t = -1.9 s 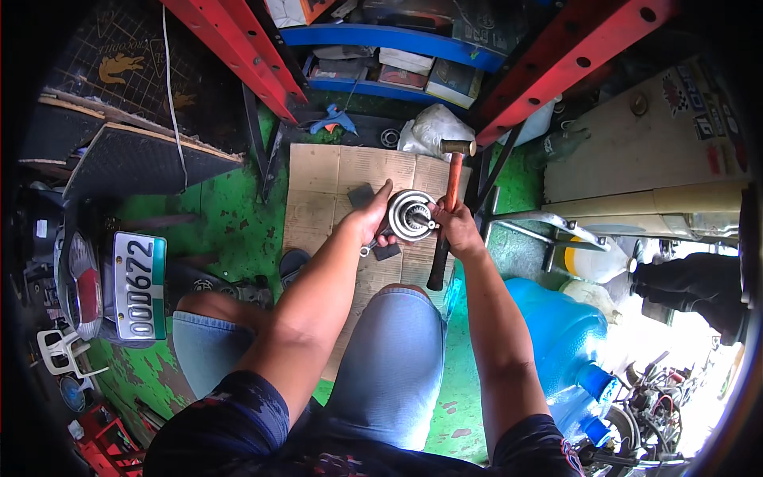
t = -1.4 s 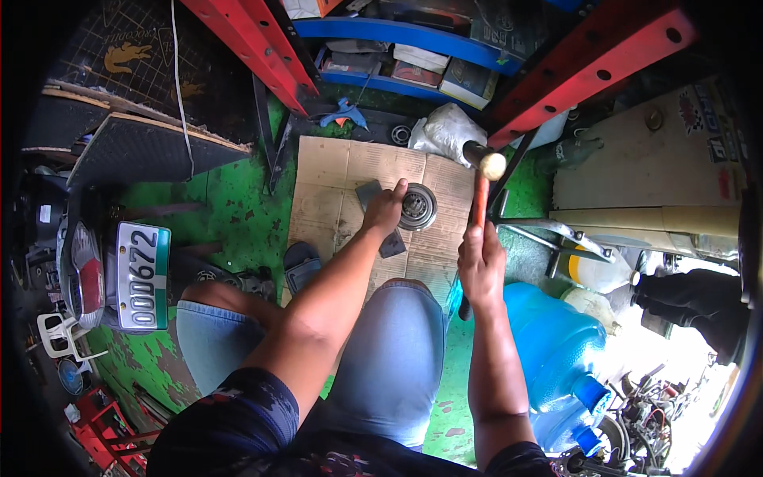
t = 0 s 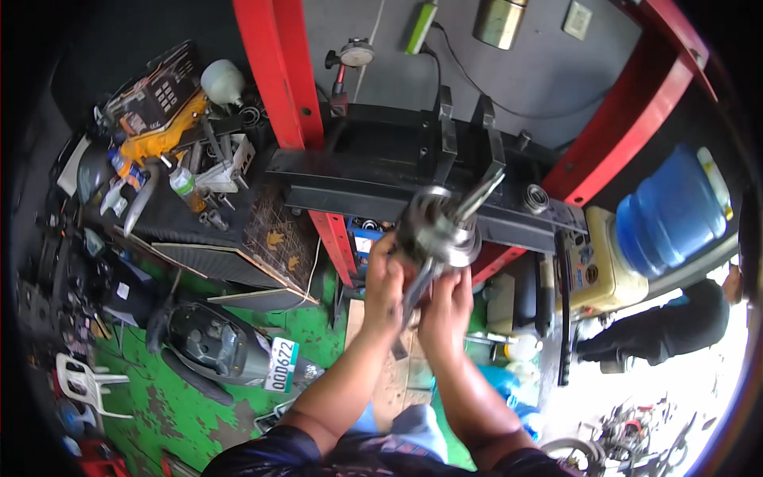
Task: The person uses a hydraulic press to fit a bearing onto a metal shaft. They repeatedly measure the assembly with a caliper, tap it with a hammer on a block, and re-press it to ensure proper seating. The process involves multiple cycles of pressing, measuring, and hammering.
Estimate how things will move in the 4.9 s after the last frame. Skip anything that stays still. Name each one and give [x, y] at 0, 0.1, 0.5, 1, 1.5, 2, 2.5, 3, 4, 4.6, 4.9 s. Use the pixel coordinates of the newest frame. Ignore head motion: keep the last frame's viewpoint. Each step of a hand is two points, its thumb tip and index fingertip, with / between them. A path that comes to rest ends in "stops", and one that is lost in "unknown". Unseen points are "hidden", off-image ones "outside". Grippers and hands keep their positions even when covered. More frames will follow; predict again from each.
steel crankshaft with bearing and connecting rod: [439, 230] [441, 219] [423, 283] [420, 249] [472, 156] [482, 80] [460, 86] [472, 94] [470, 95] [466, 107] [467, 107]
left hand: [371, 266]/[404, 232] [383, 220]/[405, 199] [394, 265]/[403, 250] [391, 241]/[383, 209] [418, 128]/[456, 126] [308, 187]/[356, 183] [282, 260]/[294, 246] [310, 254]/[321, 243] [338, 181]/[340, 165] [376, 112]/[372, 121] [377, 116]/[371, 121]
right hand: [457, 267]/[449, 263] [484, 227]/[465, 211] [454, 265]/[434, 251] [429, 371]/[438, 331] [554, 76]/[536, 157] [546, 24]/[529, 63] [511, 50]/[493, 84] [489, 97]/[497, 75] [490, 96]/[497, 79] [495, 90]/[504, 79] [491, 89]/[503, 77]

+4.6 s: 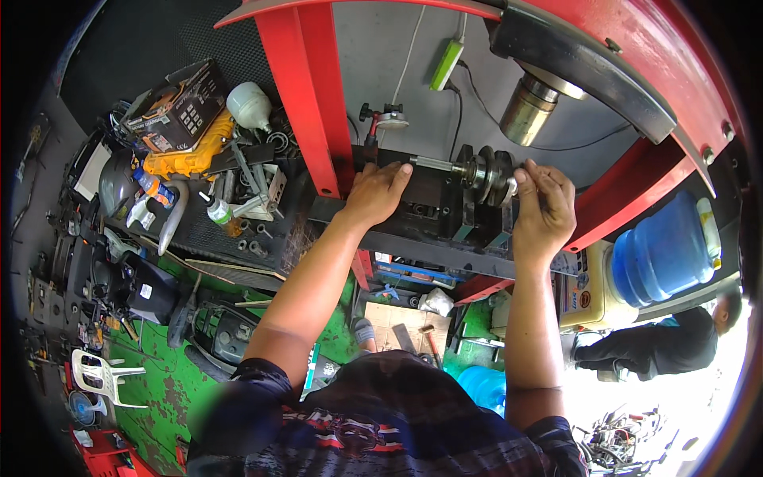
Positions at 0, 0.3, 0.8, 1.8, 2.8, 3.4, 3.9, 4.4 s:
steel crankshaft with bearing and connecting rod: [488, 175] [488, 176] [492, 174] [338, 280] [247, 365] [238, 349] [220, 296] [264, 273]
L-shaped metal try square: [250, 203] [250, 203] [250, 203] [250, 203] [250, 203] [258, 201] [231, 175] [226, 232]
steel vernier caliper: [243, 167] [243, 167] [243, 167] [243, 167] [233, 152] [229, 160] stops
left hand: [409, 168]/[402, 166] [409, 171]/[401, 166] [421, 217]/[418, 207] [298, 263]/[349, 250] [221, 368]/[232, 346] [211, 350]/[224, 329] [188, 296]/[204, 268] [204, 262]/[240, 232]
right hand: [513, 174]/[522, 164] [510, 174]/[522, 163] [509, 191]/[519, 189] [317, 356]/[340, 348] [235, 172]/[245, 163] [272, 216]/[267, 198] [258, 166]/[265, 160] [251, 202]/[253, 155]

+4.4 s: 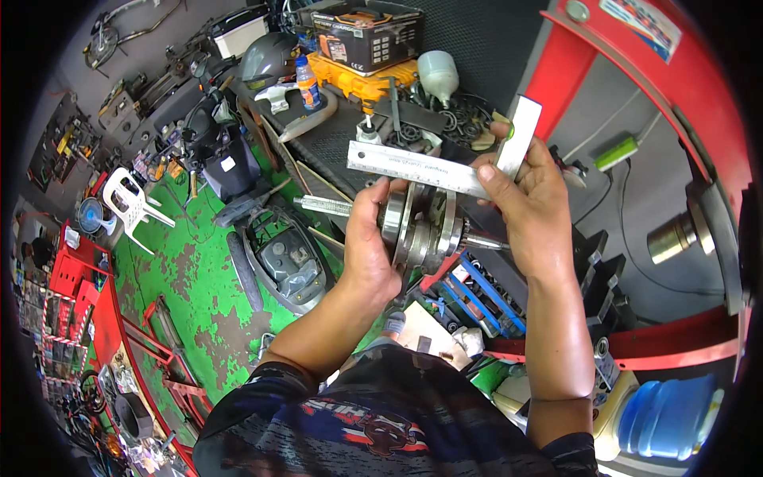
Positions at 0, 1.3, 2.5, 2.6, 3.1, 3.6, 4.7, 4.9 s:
steel crankshaft with bearing and connecting rod: [422, 227] [425, 243] [410, 237] [410, 236] [397, 222] [427, 189] [452, 151] [446, 149]
L-shaped metal try square: [459, 174] [456, 186] [436, 181] [436, 180] [452, 174] [486, 121] [470, 68] [459, 65]
left hand: [373, 179]/[420, 177] [382, 197]/[426, 200] [362, 194]/[407, 196] [361, 194]/[406, 196] [353, 188]/[404, 192] [340, 135]/[393, 89] [378, 101]/[445, 116] [371, 103]/[439, 113]
right hand: [481, 166]/[492, 128] [477, 179]/[485, 141] [454, 174]/[461, 141] [453, 174]/[460, 141] [454, 198]/[488, 183] [513, 110]/[528, 119] [513, 46]/[526, 21] [501, 43]/[511, 22]

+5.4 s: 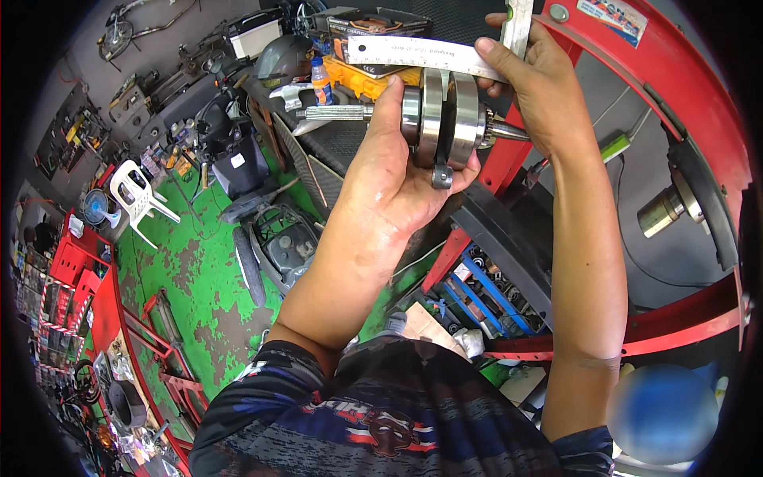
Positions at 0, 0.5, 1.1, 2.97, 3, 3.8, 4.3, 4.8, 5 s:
steel crankshaft with bearing and connecting rod: [445, 120] [391, 144] [311, 226] [560, 320] [562, 321] [615, 236] [614, 240] [609, 244] [606, 247]
L-shaped metal try square: [451, 56] [445, 52] [423, 139] stops
left hand: [387, 85]/[436, 94] [347, 114]/[392, 119] [278, 211]/[308, 197] [542, 324]/[570, 246] [548, 328]/[579, 248] [494, 261]/[503, 244] [512, 273]/[520, 254] [549, 211]/[546, 206] [551, 207]/[545, 203]
right hand: [476, 39]/[484, 22] [461, 49]/[477, 36] [428, 146]/[423, 128] [650, 261]/[622, 286] [661, 265]/[630, 297] [650, 251]/[627, 262] [639, 250]/[627, 254] [618, 252]/[628, 236] [622, 254]/[637, 240]

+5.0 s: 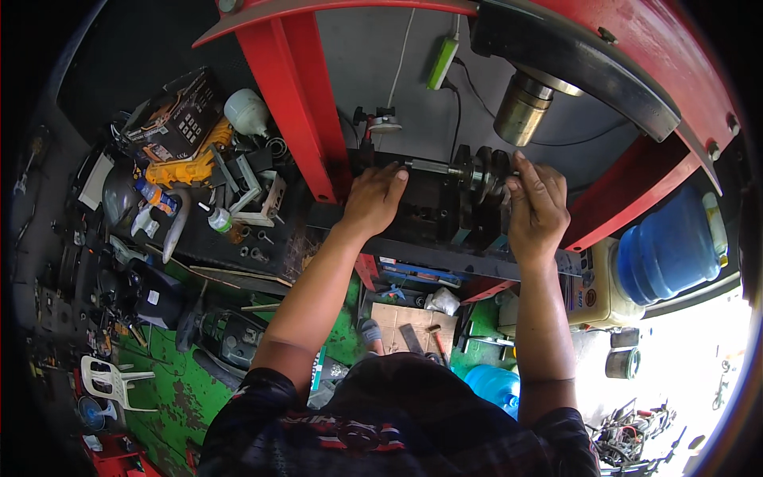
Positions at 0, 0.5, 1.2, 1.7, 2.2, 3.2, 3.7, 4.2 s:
right hand: [508, 178]/[517, 154] [511, 175]/[520, 154] [506, 178]/[515, 162] [508, 179]/[516, 166] [506, 176]/[514, 163] [514, 167]/[521, 159] [523, 164]/[530, 154] [513, 172]/[520, 163]

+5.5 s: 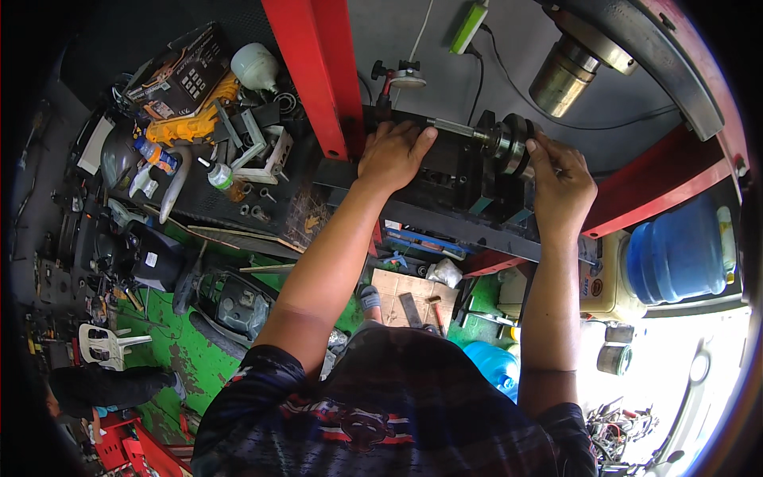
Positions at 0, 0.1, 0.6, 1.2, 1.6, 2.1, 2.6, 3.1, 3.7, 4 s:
right hand: [534, 145]/[541, 137] [537, 145]/[545, 137] [553, 136]/[562, 125] [541, 142]/[552, 125] [542, 139]/[550, 124] [541, 142]/[553, 125] [534, 145]/[541, 131] [544, 146]/[558, 128] [546, 141]/[559, 128] [541, 146]/[560, 130]

